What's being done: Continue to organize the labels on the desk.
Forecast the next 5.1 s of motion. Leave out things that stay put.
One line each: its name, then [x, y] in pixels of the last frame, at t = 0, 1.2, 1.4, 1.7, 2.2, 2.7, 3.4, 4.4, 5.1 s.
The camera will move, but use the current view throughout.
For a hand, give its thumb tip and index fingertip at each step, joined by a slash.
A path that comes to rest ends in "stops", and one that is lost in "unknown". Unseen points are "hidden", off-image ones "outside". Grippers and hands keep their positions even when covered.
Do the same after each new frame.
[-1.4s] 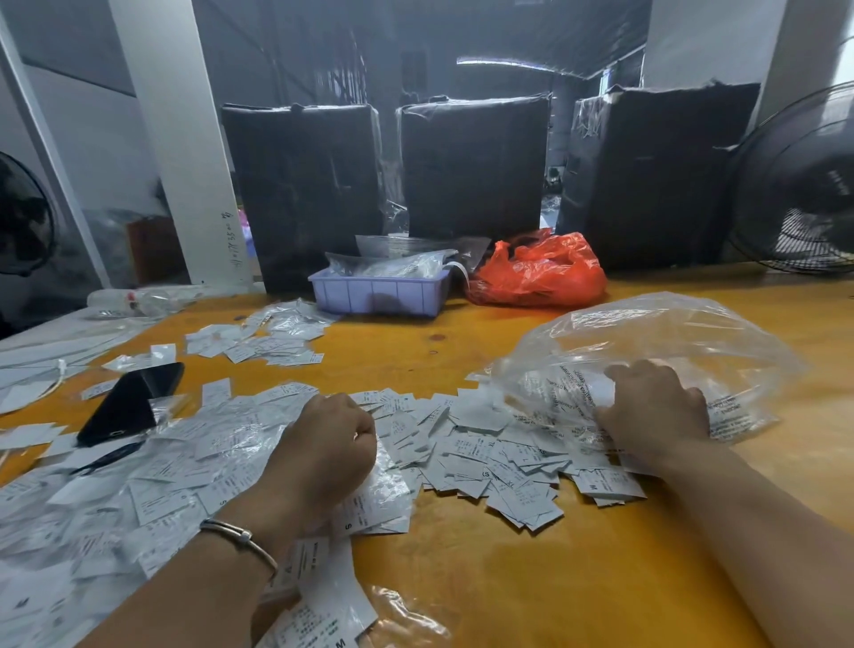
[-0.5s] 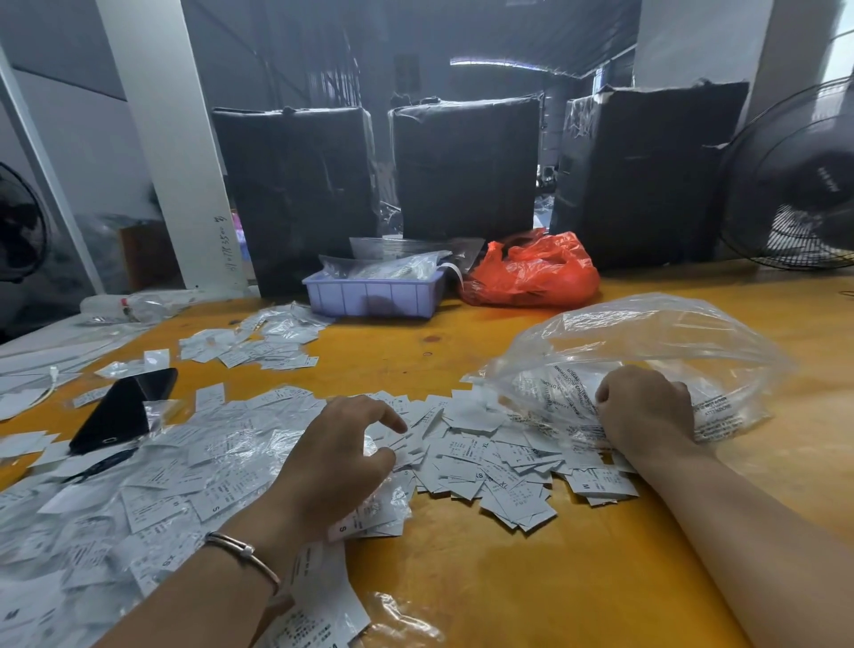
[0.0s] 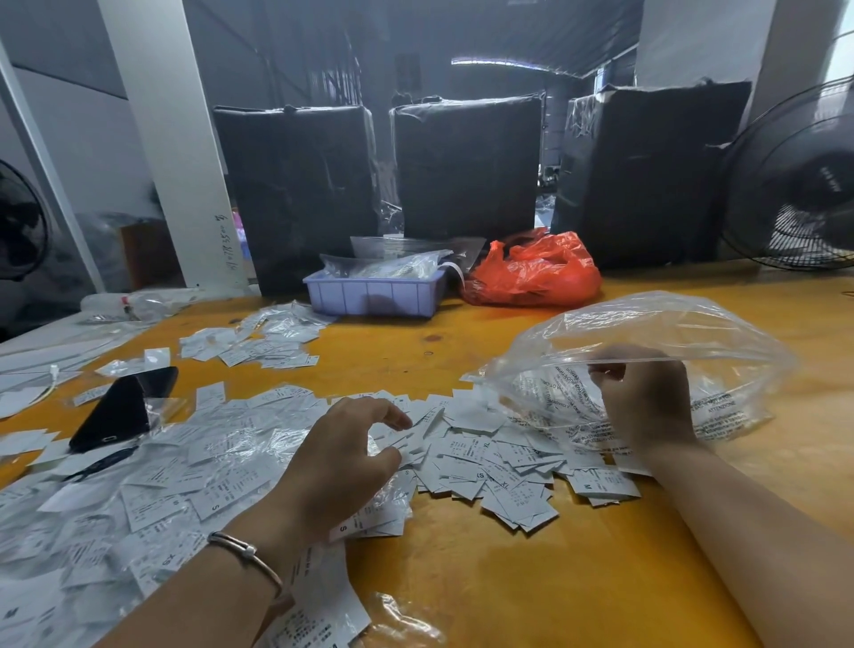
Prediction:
white XL size label: hidden hidden hidden [463, 463] [460, 465] [410, 435] [457, 440] [459, 428] [474, 391]
small clear plastic sleeve: hidden [414, 431] [413, 436] [407, 438] [414, 440] [405, 462] [432, 440] [433, 458] [431, 461]
left hand: [397, 446]/[416, 420] [424, 430]/[409, 442] [420, 441]/[406, 442] [401, 447]/[411, 433] [428, 459]/[423, 429] [417, 444]/[400, 434] [430, 426]/[409, 419] [448, 446]/[442, 450] [448, 446]/[435, 440]
right hand: [602, 368]/[591, 356] [455, 473]/[461, 451] [464, 461]/[466, 450] [462, 471]/[459, 440] [460, 458]/[458, 441] [512, 388]/[495, 394] [447, 435]/[449, 445] [457, 435]/[460, 440] [487, 396]/[488, 377]

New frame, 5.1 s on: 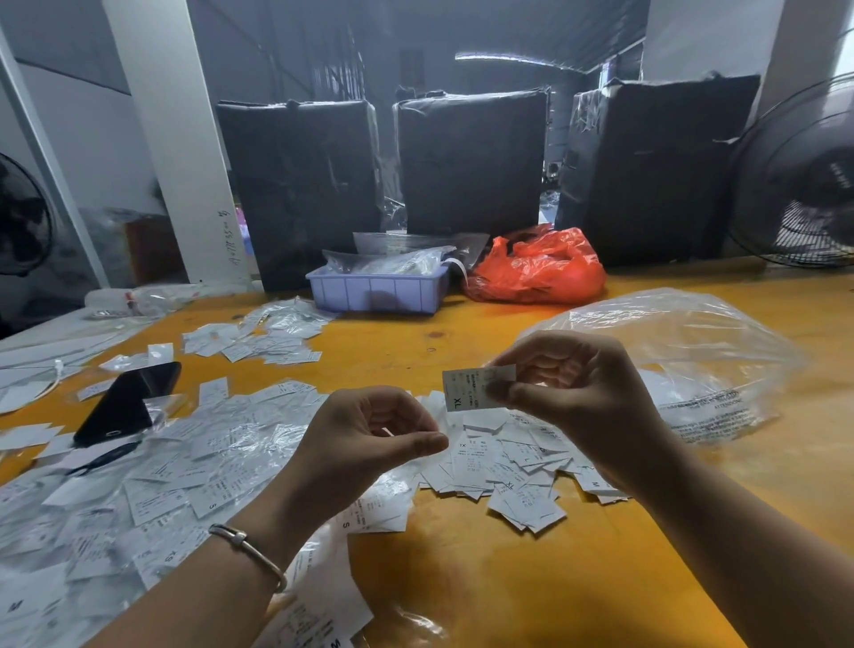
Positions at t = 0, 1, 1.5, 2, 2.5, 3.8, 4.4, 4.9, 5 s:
white XL size label: [478, 387] [475, 404] [480, 421] [487, 403] [469, 452] hidden hidden hidden hidden
small clear plastic sleeve: [434, 457] [434, 460] [434, 466] [434, 461] [446, 471] hidden hidden hidden hidden
left hand: [451, 442]/[438, 436] [450, 446]/[436, 437] [451, 448]/[443, 445] [451, 447]/[441, 442] [457, 455]/[449, 453] [349, 425]/[373, 429] [369, 421]/[389, 430] [468, 486]/[475, 436] [476, 499]/[481, 445]
right hand: [491, 392]/[492, 374] [488, 400]/[483, 390] [493, 411]/[485, 409] [497, 399]/[493, 391] [478, 441]/[468, 435] [625, 389]/[615, 399] [616, 366]/[624, 384] [592, 356]/[610, 372] [595, 343]/[607, 370]

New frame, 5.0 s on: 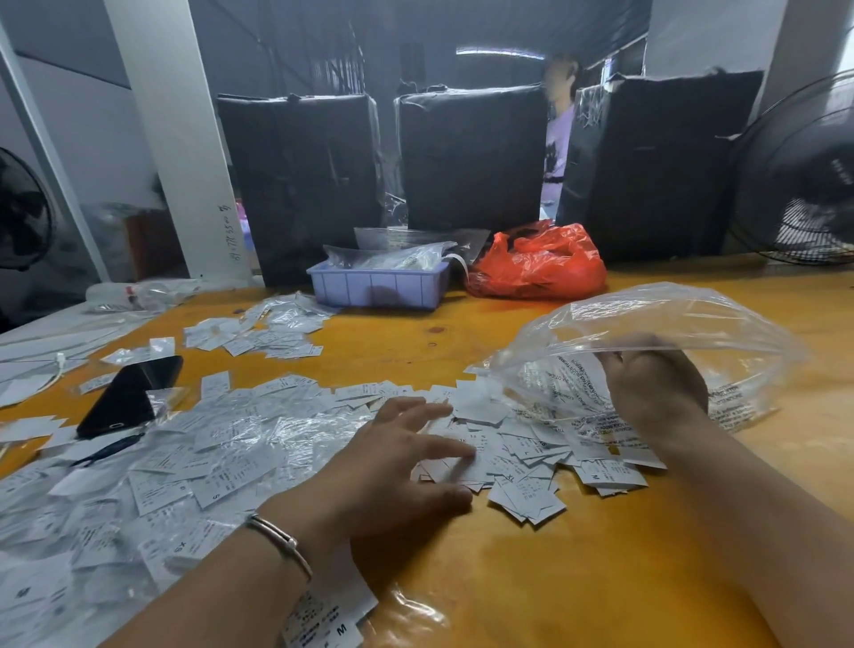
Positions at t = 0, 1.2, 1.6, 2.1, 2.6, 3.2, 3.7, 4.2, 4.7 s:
white XL size label: hidden [442, 414] [457, 428] [490, 395] [480, 405] [480, 410] [485, 428] [519, 356] [466, 380]
small clear plastic sleeve: hidden hidden hidden hidden hidden [450, 401] [449, 413] [439, 418] [447, 442]
left hand: [477, 491]/[482, 438] [428, 410]/[431, 411] [431, 425]/[444, 413] [428, 419]/[430, 360] [430, 406]/[437, 408] [450, 425]/[445, 399] [461, 449]/[448, 372] [442, 415]/[441, 414] [458, 432]/[454, 430]
right hand: [596, 338]/[607, 364] [494, 413]/[486, 398] [469, 427]/[471, 373] [481, 389]/[490, 390] [507, 413]/[486, 410] [467, 409]/[461, 397] [462, 417]/[469, 424] [508, 365]/[498, 316] [466, 393]/[474, 371]

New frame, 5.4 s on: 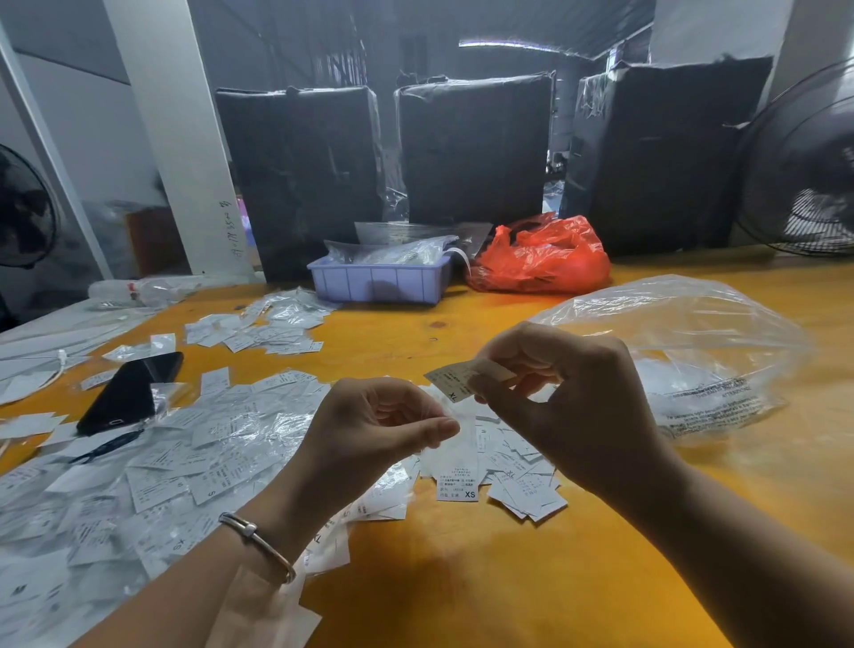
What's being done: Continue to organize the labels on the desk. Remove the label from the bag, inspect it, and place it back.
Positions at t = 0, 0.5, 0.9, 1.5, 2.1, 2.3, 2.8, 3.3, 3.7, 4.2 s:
white XL size label: [467, 378] [472, 424] [448, 430] [415, 452] hidden hidden hidden hidden hidden hidden
small clear plastic sleeve: [446, 438] [453, 443] [444, 436] [415, 452] hidden hidden hidden hidden hidden hidden
left hand: [458, 430]/[450, 427] [462, 436]/[459, 434] [454, 428]/[456, 423] [433, 426]/[438, 421] [350, 413]/[345, 436] [365, 429]/[373, 433] [409, 427]/[422, 396] [460, 440]/[460, 400] [427, 412]/[418, 419] [423, 429]/[425, 396]
right hand: [472, 379]/[478, 368] [483, 411]/[470, 411] [474, 406]/[461, 397] [463, 439]/[436, 408] [596, 382]/[599, 360] [584, 386]/[607, 359] [595, 340]/[605, 349] [452, 424]/[451, 424] [541, 367]/[529, 363] [612, 385]/[585, 358]

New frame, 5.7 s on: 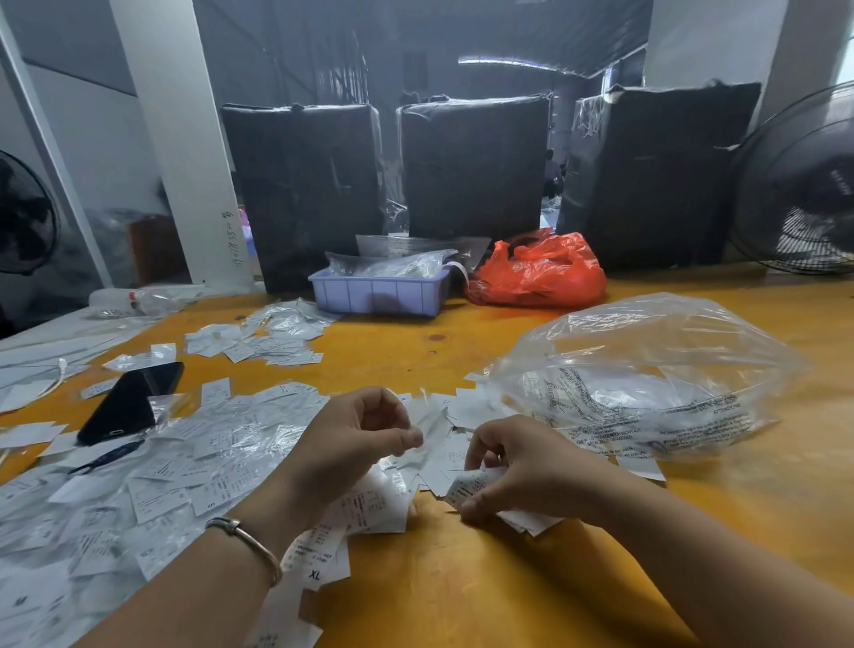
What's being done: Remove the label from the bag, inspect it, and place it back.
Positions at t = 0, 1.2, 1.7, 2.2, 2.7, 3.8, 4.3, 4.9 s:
white XS size label: [471, 489] [445, 429] [498, 384] [468, 407] [461, 409] [470, 432] [459, 421] [449, 459]
small clear plastic sleeve: [416, 434] [434, 431] [429, 440] [438, 445] [443, 438] [446, 443] [451, 430] [448, 459]
left hand: [419, 442]/[410, 433] [454, 457]/[450, 413] [443, 432]/[442, 430] [450, 444]/[448, 438] [453, 447]/[447, 442] [450, 449]/[448, 447] [447, 441]/[452, 433] [459, 453]/[459, 402]
right hand: [456, 512]/[462, 466] [450, 442]/[444, 436] [497, 375]/[481, 369] [454, 414]/[458, 406] [458, 411]/[463, 407] [455, 437]/[443, 427] [482, 402]/[467, 393] [469, 431]/[449, 426]

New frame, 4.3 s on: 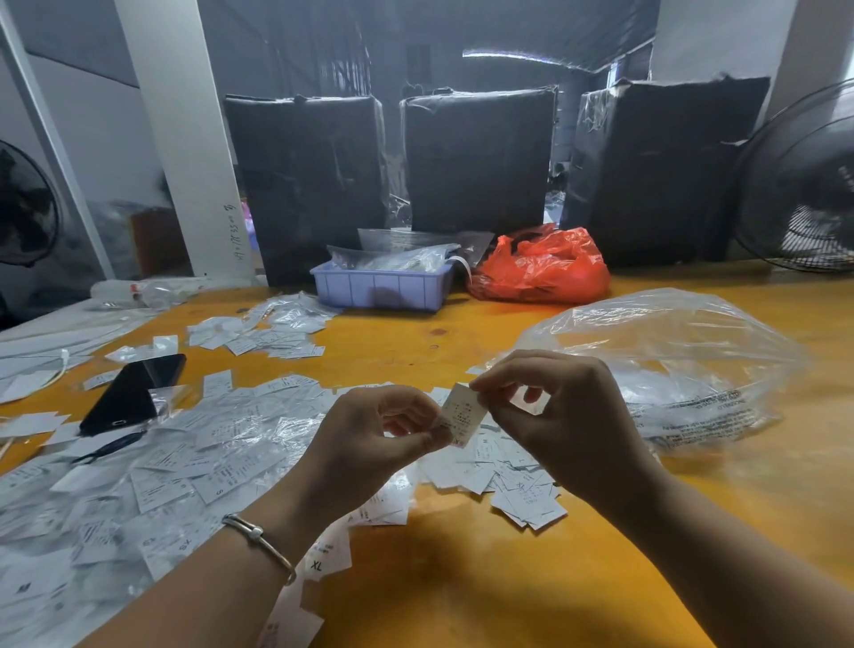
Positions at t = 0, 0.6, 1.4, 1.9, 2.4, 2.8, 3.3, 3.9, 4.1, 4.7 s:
white XS size label: [462, 414] [452, 452] [397, 442] hidden hidden hidden hidden hidden hidden hidden
white printed label: hidden hidden [471, 447] [471, 447] [471, 447] [471, 447] [470, 449] [467, 451] [472, 449] [502, 380]
small clear plastic sleeve: [454, 424] [451, 452] [397, 442] hidden hidden hidden hidden hidden hidden hidden
small clear plastic sleeve: hidden hidden hidden hidden hidden hidden [446, 424] [415, 439] [421, 433] [437, 447]
left hand: [450, 435]/[455, 426] [462, 447]/[462, 395] [400, 407]/[418, 376] [372, 432]/[382, 426] [380, 422]/[401, 410] [389, 422]/[408, 411] [466, 451]/[461, 379] [429, 427]/[411, 433] [431, 425]/[429, 425] [448, 439]/[446, 432]
right hand: [485, 395]/[470, 387] [471, 425]/[452, 419] [507, 390]/[503, 373] [602, 398]/[604, 408] [632, 383]/[607, 368] [602, 377]/[600, 376] [479, 434]/[448, 419] [454, 460]/[466, 434] [463, 451]/[477, 439] [506, 383]/[509, 302]

